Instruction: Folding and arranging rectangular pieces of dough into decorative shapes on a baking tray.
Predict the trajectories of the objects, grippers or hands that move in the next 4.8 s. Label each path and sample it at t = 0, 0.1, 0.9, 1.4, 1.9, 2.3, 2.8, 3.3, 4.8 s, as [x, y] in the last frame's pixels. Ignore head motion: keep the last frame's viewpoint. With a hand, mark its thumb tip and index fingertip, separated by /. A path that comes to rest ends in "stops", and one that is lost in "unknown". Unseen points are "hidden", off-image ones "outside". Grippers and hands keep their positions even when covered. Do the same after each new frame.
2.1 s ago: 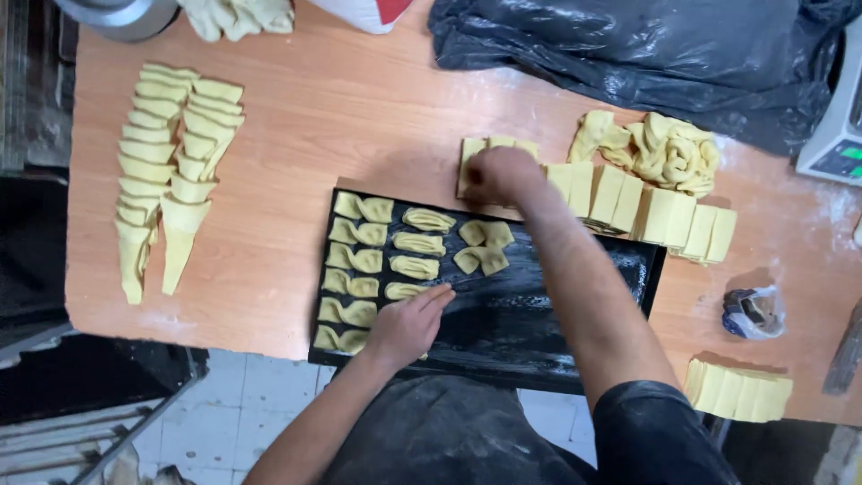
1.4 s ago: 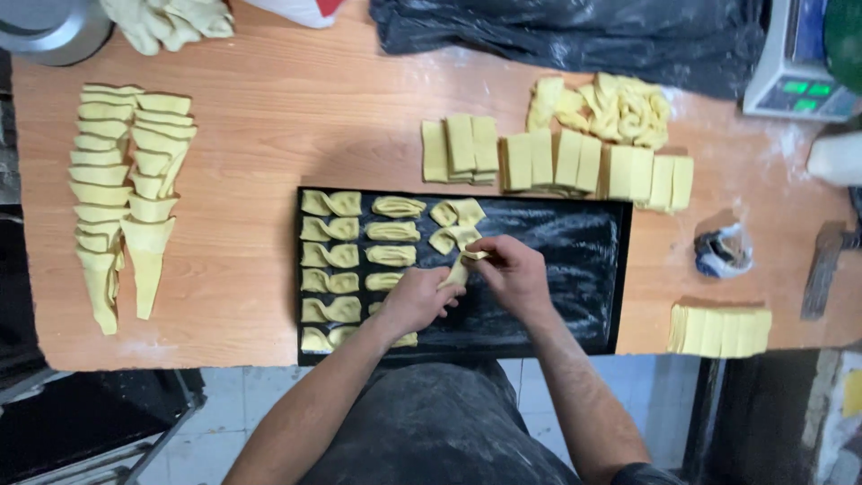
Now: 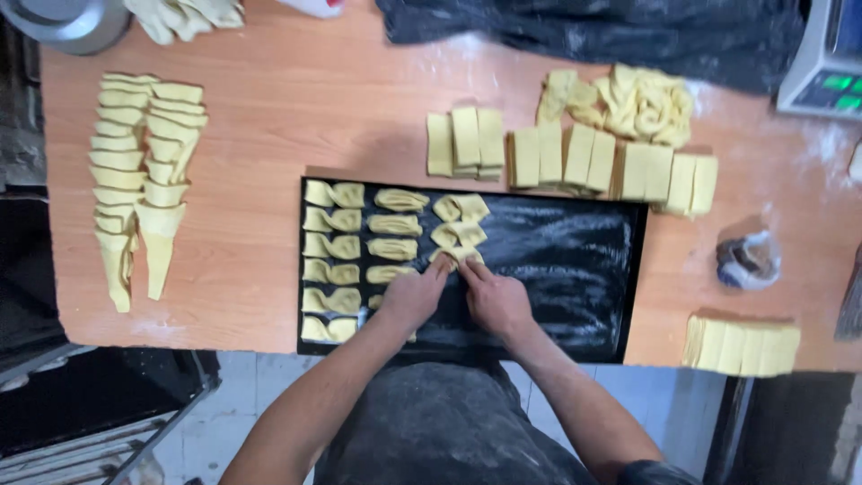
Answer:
rectangular dough piece: hidden hidden [447, 237] [482, 318] [463, 289] stops
left hand: [430, 283]/[445, 256] [425, 289]/[441, 263] [429, 248]/[423, 222] [483, 332]/[482, 319] [461, 294]/[454, 290] [457, 285]/[444, 282] [447, 321]/[448, 298] [444, 316]/[447, 296] [464, 322]/[455, 315]
right hand: [472, 288]/[466, 257] [466, 269]/[464, 260] [463, 232]/[445, 220] [491, 328]/[489, 315] [482, 304]/[484, 295] [480, 296]/[482, 285] [478, 329]/[478, 306] [489, 257]/[495, 254] [481, 339]/[482, 330]

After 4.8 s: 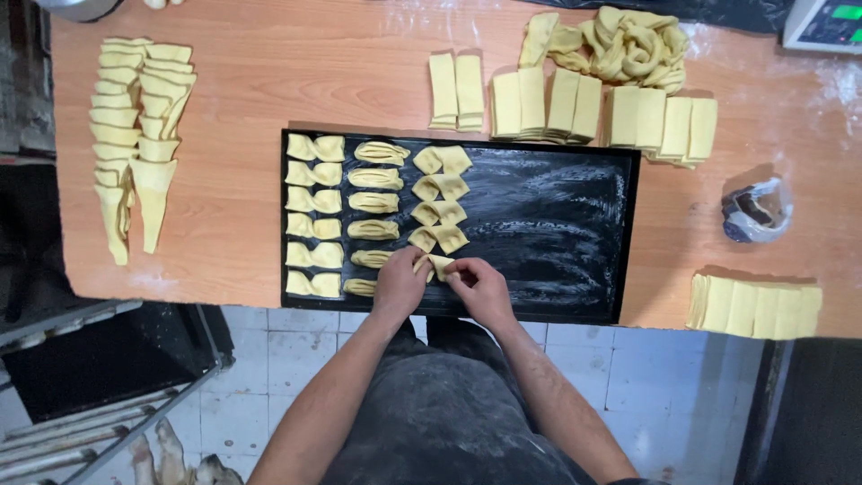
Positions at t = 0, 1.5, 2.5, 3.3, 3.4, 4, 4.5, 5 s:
rectangular dough piece: hidden [436, 61] [454, 266] [441, 311] [441, 300] [434, 289] [432, 281] [431, 281]
left hand: [430, 261]/[423, 256] [386, 312]/[391, 295] [442, 287]/[448, 274] [429, 315]/[430, 303] [427, 305]/[421, 294] [427, 295]/[416, 288] [417, 318]/[424, 291] [406, 317]/[417, 294]
right hand: [449, 277]/[451, 270] [435, 95]/[438, 70] [449, 288]/[442, 259] [450, 332]/[450, 325] [452, 318]/[452, 309] [443, 306]/[449, 297] [440, 324]/[443, 300] [448, 326]/[438, 296]

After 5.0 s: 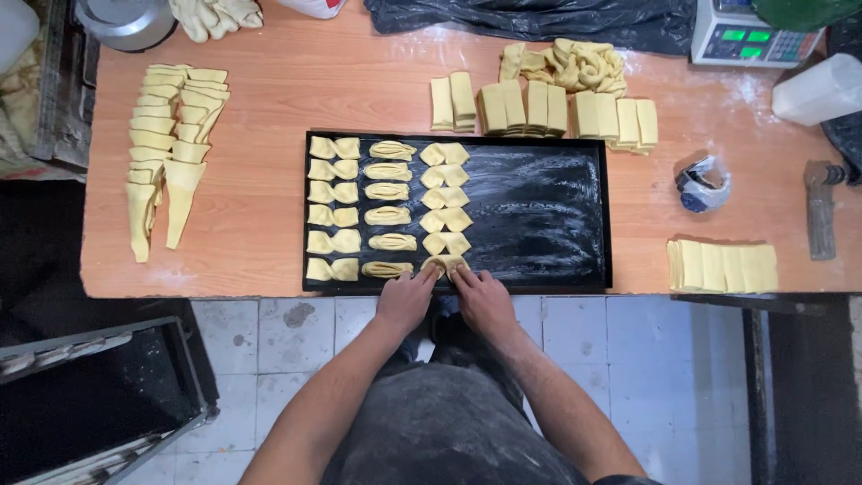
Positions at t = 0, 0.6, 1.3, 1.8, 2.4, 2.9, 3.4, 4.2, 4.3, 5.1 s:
rectangular dough piece: hidden [466, 64] [482, 97] [517, 159] [654, 237] [652, 231] [689, 273] [535, 236] [518, 234] [479, 153]
left hand: [426, 291]/[435, 270] [414, 281]/[411, 275] [440, 275]/[435, 278] [437, 264]/[433, 265] [457, 281]/[456, 267] [465, 302]/[458, 290] [519, 293]/[511, 286] [522, 232]/[526, 222] [517, 222]/[519, 208] [463, 137]/[452, 132]
right hand: [464, 298]/[455, 269] [514, 161]/[512, 161] [464, 104]/[458, 73] [518, 171]/[519, 159] [660, 245]/[660, 241] [652, 236]/[654, 218] [692, 258]/[696, 253] [559, 239]/[553, 226] [545, 227]/[537, 220] [505, 137]/[517, 136]

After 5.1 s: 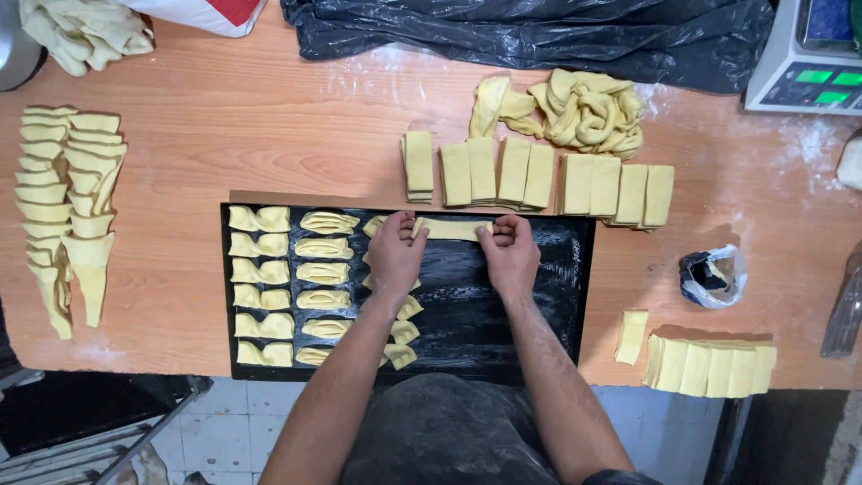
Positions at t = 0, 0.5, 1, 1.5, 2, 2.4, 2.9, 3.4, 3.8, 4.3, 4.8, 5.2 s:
rectangular dough piece: [630, 335] [630, 335] [593, 331] [549, 326] [456, 295] [451, 255] stops
rectangular dough piece: hidden hidden hidden hidden hidden hidden hidden [411, 176] [400, 160] [447, 317] [451, 288] [449, 283]
left hand: [425, 229]/[413, 216] [441, 248]/[441, 229] [431, 299]/[433, 278] [454, 372]/[457, 333] [414, 292]/[421, 279] [421, 256]/[413, 247] [446, 270]/[444, 254] [427, 289]/[425, 266] [370, 317]/[375, 303] [424, 321]/[433, 303] [423, 295]/[414, 280] [437, 303]/[430, 287]
right hand: [481, 229]/[499, 222] [449, 252]/[448, 231] [621, 301]/[624, 279] [539, 352]/[553, 320] [485, 313]/[481, 295] [476, 261]/[485, 247] [452, 274]/[453, 255] [446, 243]/[446, 233] [404, 184]/[410, 169] [466, 322]/[463, 308] [473, 294]/[481, 282] [450, 310]/[458, 286]

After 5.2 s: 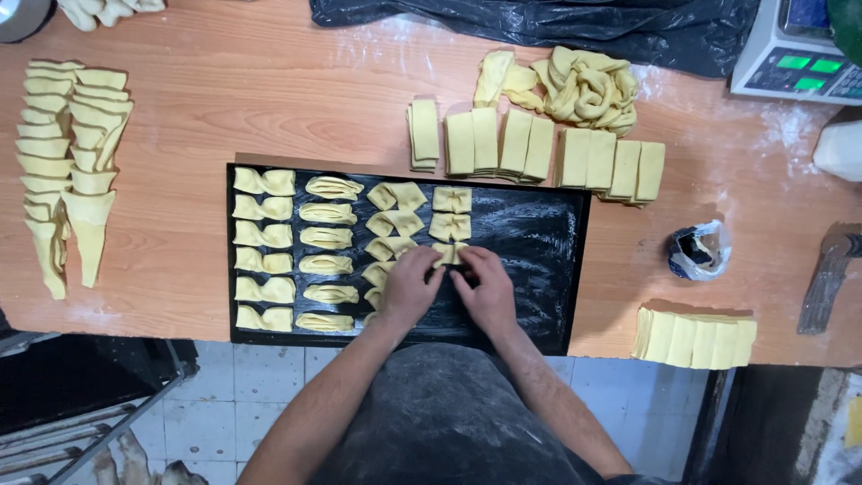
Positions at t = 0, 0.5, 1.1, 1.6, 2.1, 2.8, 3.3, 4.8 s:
rectangular dough piece: hidden [419, 131] [404, 132] [434, 321] [446, 294] [453, 277] stops
rectangular dough piece: hidden hidden hidden [419, 143] [419, 143] [419, 143] [419, 143] [403, 133]
left hand: [441, 268]/[434, 253] [444, 282]/[443, 260] [363, 306]/[365, 291] [411, 319]/[416, 309] [415, 300]/[409, 287] [433, 291]/[426, 280] [440, 303]/[444, 281] [428, 303]/[435, 279]
right hand: [454, 274]/[462, 250] [459, 283]/[450, 257] [402, 139]/[405, 125] [450, 324]/[447, 309] [475, 305]/[481, 291] [468, 293]/[481, 282] [453, 310]/[448, 278] [420, 136]/[423, 133]

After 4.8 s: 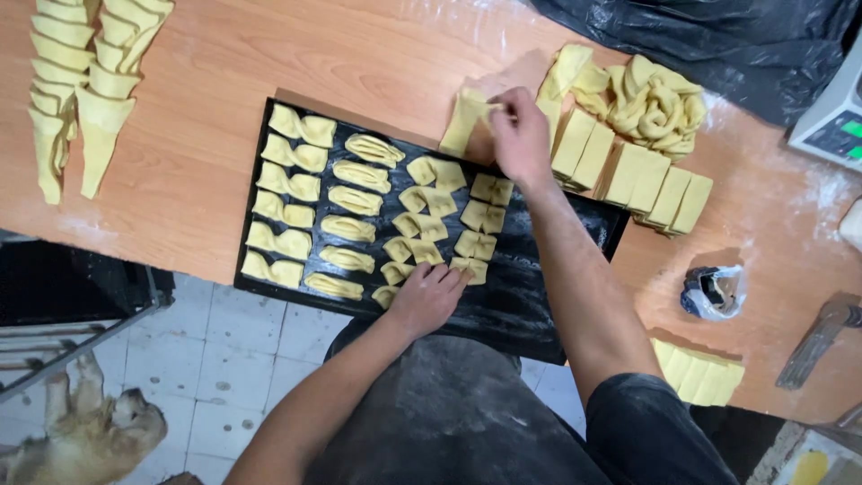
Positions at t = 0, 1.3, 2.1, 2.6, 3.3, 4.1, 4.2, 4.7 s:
rectangular dough piece: [471, 115] [467, 310] [467, 299] [464, 297] [463, 305] stops
rectangular dough piece: hidden [463, 139] [463, 139] [463, 139] [444, 152] [463, 369] [467, 363] [468, 347]
left hand: [455, 295]/[467, 271] [438, 322]/[444, 306] [464, 329]/[470, 317] [453, 334]/[467, 313] [350, 361]/[354, 349] [431, 365]/[429, 345] [440, 363]/[431, 340] [460, 358]/[453, 341]
right hand: [493, 121]/[494, 119] [503, 335]/[513, 319] [474, 336]/[478, 318] [470, 344]/[472, 316] [447, 149]/[454, 129] [505, 392]/[503, 375] [501, 380]/[504, 364] [483, 363]/[496, 352]

